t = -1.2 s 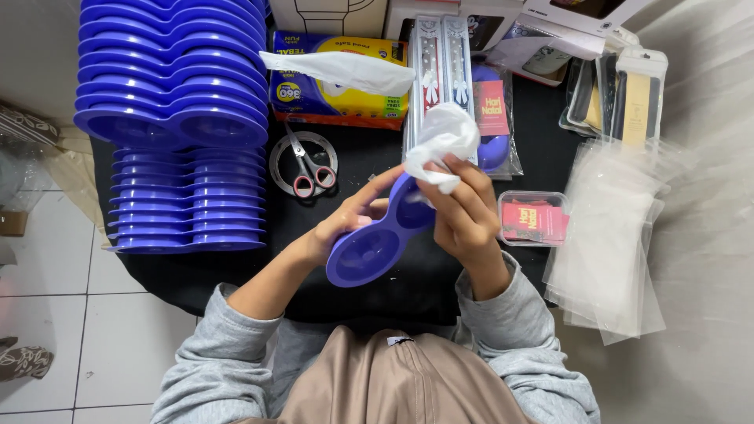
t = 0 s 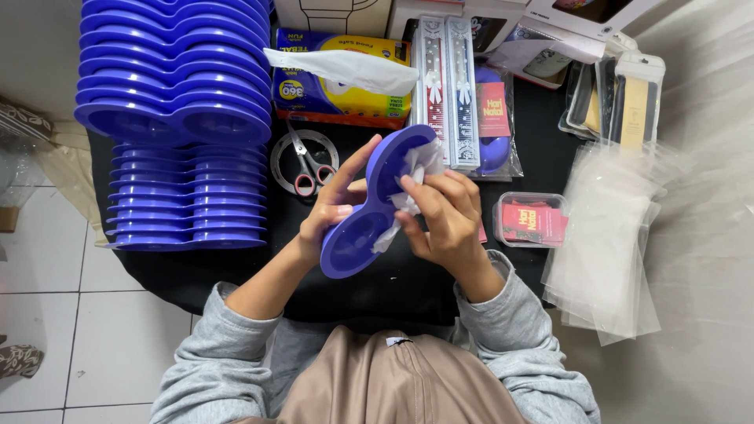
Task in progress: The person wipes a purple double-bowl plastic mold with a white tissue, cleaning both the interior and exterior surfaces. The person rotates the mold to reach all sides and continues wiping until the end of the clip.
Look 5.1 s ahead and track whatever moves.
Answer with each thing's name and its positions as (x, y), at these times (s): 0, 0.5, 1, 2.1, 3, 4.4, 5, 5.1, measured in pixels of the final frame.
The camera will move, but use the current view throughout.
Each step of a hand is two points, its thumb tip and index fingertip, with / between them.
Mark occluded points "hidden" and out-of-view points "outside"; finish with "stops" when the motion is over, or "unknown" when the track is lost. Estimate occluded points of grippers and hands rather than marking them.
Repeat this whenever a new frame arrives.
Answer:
purple double-bowl plastic mold: (377, 204) (378, 178) (364, 165) (367, 169) (360, 164) (381, 174) (363, 165) (368, 169)
crumpled white tissue: (412, 188) (448, 216) (401, 210) (378, 193) (363, 222) (386, 204) (419, 197) (416, 202)
left hand: (349, 214)/(378, 138) (348, 189)/(366, 121) (331, 183)/(345, 130) (346, 188)/(362, 137) (338, 190)/(348, 142) (356, 190)/(382, 154) (340, 181)/(360, 138) (343, 182)/(366, 141)
right hand: (396, 214)/(404, 176) (463, 223)/(524, 211) (419, 197)/(398, 196) (367, 231)/(380, 206) (343, 264)/(352, 219) (360, 263)/(356, 211) (372, 218)/(370, 187) (409, 207)/(408, 193)

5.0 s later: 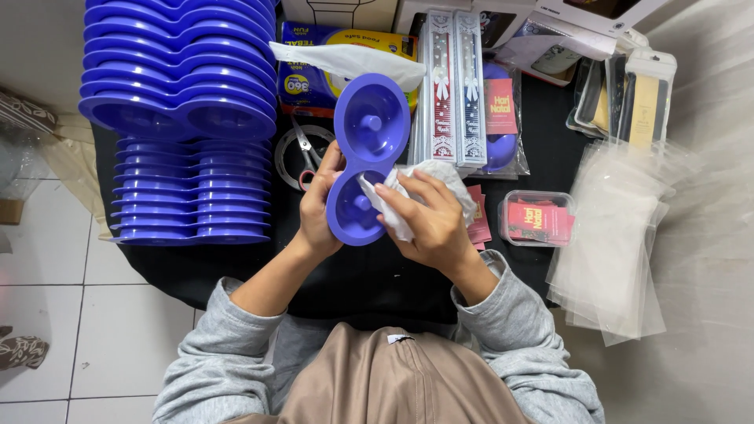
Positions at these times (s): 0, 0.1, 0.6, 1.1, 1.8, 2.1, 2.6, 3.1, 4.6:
purple double-bowl plastic mold: (368, 163) (373, 166) (386, 177) (347, 160) (339, 147) (350, 161) (385, 208) (375, 192) (375, 192)
crumpled white tissue: (424, 196) (421, 200) (399, 174) (395, 191) (443, 225) (526, 213) (462, 275) (428, 307) (440, 238)
left hand: (344, 178)/(365, 135) (347, 180)/(371, 138) (359, 193)/(390, 156) (316, 175)/(352, 136) (312, 164)/(323, 116) (329, 168)/(340, 129) (376, 216)/(372, 177) (362, 203)/(342, 163) (437, 234)/(458, 234)
right hand: (376, 216)/(374, 185) (414, 206)/(413, 192) (402, 199)/(365, 188) (391, 212)/(364, 202) (474, 254)/(460, 225) (573, 230)/(575, 212) (492, 249)/(475, 246) (449, 283)/(428, 284) (450, 249)/(442, 228)

